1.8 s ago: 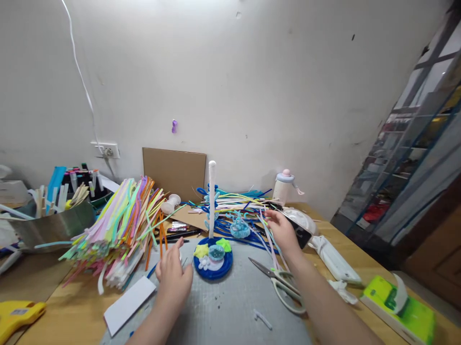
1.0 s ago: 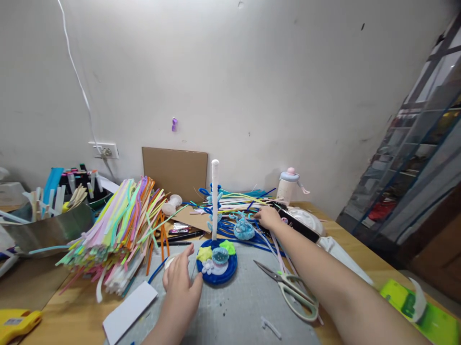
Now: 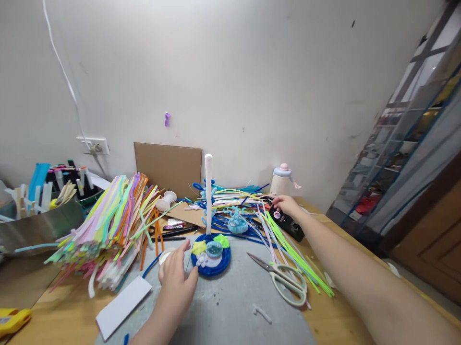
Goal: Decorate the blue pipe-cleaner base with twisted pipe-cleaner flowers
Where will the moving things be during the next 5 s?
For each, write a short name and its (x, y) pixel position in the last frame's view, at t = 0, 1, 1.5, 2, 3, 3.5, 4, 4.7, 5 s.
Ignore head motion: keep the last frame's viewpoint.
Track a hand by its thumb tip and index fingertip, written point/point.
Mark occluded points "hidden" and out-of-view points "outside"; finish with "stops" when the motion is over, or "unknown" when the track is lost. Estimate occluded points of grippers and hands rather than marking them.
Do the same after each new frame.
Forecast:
pale pink pipe cleaner: hidden hidden (291, 226) (284, 217) (244, 276) (270, 280) (283, 269) (239, 305) (251, 302)
translucent glue stick: hidden hidden hidden hidden (179, 280) (183, 286) (163, 272) (177, 267) (187, 264)
thin white stick: hidden hidden hidden hidden hidden hidden (146, 284) (169, 262) (180, 274)
left hand: (191, 266)/(190, 244) (194, 268)/(193, 244) (193, 267)/(192, 245) (186, 262)/(187, 242) (169, 305)/(168, 303) (177, 301)/(171, 306) (160, 297)/(165, 295) (181, 259)/(185, 261) (190, 266)/(193, 271)

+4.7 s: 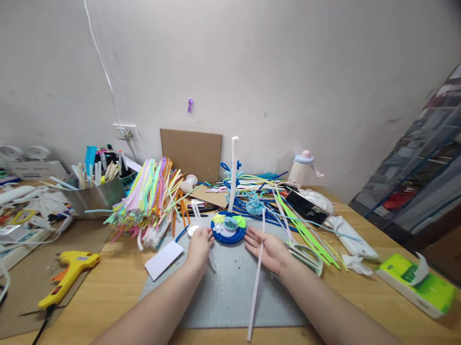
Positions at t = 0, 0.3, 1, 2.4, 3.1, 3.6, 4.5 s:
pale pink pipe cleaner: (258, 268) (274, 261) (246, 241) (235, 252) (251, 268) (231, 250) (223, 247)
translucent glue stick: (204, 235) (214, 231) (223, 232) (237, 242) (234, 263) (232, 249) (225, 247)
thin white stick: (200, 228) (212, 235) hidden (189, 249) stops
left hand: (206, 229)/(210, 231) (217, 232)/(219, 238) (218, 240)/(222, 242) (234, 252)/(232, 256) (241, 273)/(231, 273) (232, 251)/(226, 255) (227, 247)/(219, 253)
right hand: (254, 232)/(251, 225) (266, 216)/(255, 222) (249, 245)/(244, 249) (238, 255)/(239, 266) (240, 272)/(244, 276) (236, 256)/(237, 264) (232, 250)/(232, 256)

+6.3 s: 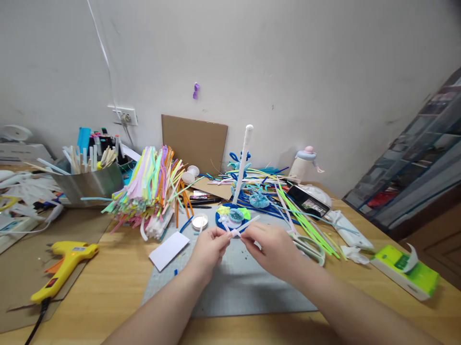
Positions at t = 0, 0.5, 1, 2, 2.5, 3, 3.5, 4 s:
pale pink pipe cleaner: (235, 233) (243, 246) (240, 240) (245, 244) (243, 241) (262, 262) (259, 234) (261, 234)
translucent glue stick: (238, 231) (237, 258) (232, 254) (240, 262) (248, 232) (237, 260) (241, 241) (249, 260)
left hand: (237, 231)/(227, 240) (242, 247)/(245, 251) (248, 239)/(242, 242) (244, 240)/(246, 242) (246, 244)/(243, 243) (242, 235)/(239, 235) (245, 240)/(241, 236) (253, 243)/(246, 248)
right hand: (247, 239)/(244, 244) (248, 245)/(248, 246) (243, 243)/(241, 249) (249, 248)/(245, 249) (244, 242)/(246, 250) (244, 248)/(239, 246) (246, 236)/(248, 242) (250, 232)/(251, 233)

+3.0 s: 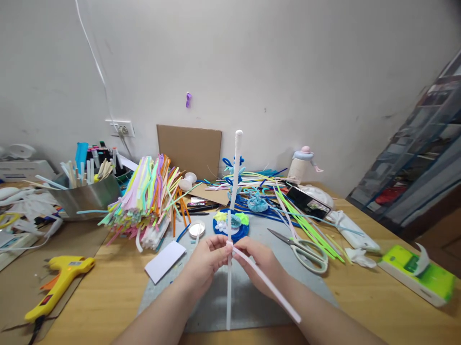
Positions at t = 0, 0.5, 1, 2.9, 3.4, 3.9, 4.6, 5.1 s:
pale pink pipe cleaner: (256, 271) (253, 242) (255, 241) (266, 244) (259, 243) (257, 239) (255, 237) (252, 244)
translucent glue stick: (230, 270) (234, 249) (242, 269) hidden (207, 238) hidden hidden hidden
left hand: (234, 244)/(233, 244) (238, 248)/(235, 244) (246, 252)/(241, 257) unknown
right hand: (237, 257)/(233, 255) (240, 244)/(242, 250) (244, 240)/(246, 241) (245, 245)/(239, 243) (242, 249)/(236, 248) (244, 244)/(240, 252) (275, 227)/(266, 228) (269, 230)/(266, 239)

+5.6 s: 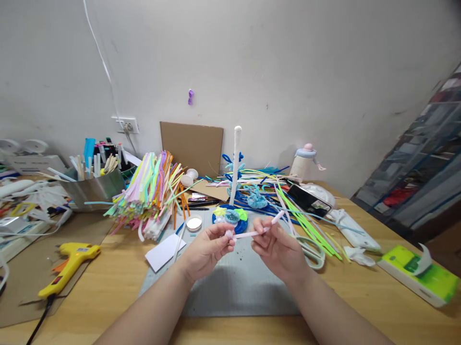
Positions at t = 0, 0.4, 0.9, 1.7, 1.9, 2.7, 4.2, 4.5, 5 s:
pale pink pipe cleaner: (248, 234) (238, 236) (239, 246) (237, 247) (236, 238) (228, 237) (238, 239) (237, 239) (235, 234)
left hand: (231, 238)/(233, 229) (236, 238)/(232, 232) (243, 248)/(241, 248) (238, 243)/(238, 244) (235, 238)/(234, 238) (236, 241)/(233, 242) (239, 241)/(234, 243) (237, 240)/(232, 242) (232, 237)/(229, 230)
right hand: (270, 224)/(266, 227) (248, 237)/(252, 246) (245, 240)/(244, 247) (239, 238)/(242, 244) (240, 235)/(241, 238) (235, 243)/(239, 252) (250, 229)/(252, 236) (250, 229)/(252, 236) (247, 226)/(245, 231)

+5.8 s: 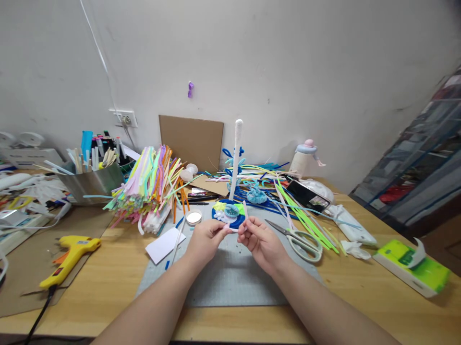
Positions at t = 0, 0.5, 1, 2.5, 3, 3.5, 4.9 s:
pale pink pipe cleaner: (235, 230) (243, 233) (231, 222) (236, 239) (234, 238) (234, 234) (236, 238)
left hand: (231, 230)/(232, 232) (240, 241)/(235, 251) (229, 227)/(229, 236) (237, 240)/(234, 250) (237, 233)/(234, 247) (236, 230)/(236, 242) (237, 235)/(236, 248)
right hand: (248, 221)/(246, 227) (250, 219)/(254, 221) (247, 229)/(249, 221) (238, 236)/(242, 246) (239, 240)/(238, 248) (237, 235)/(238, 244) (237, 234)/(241, 244)

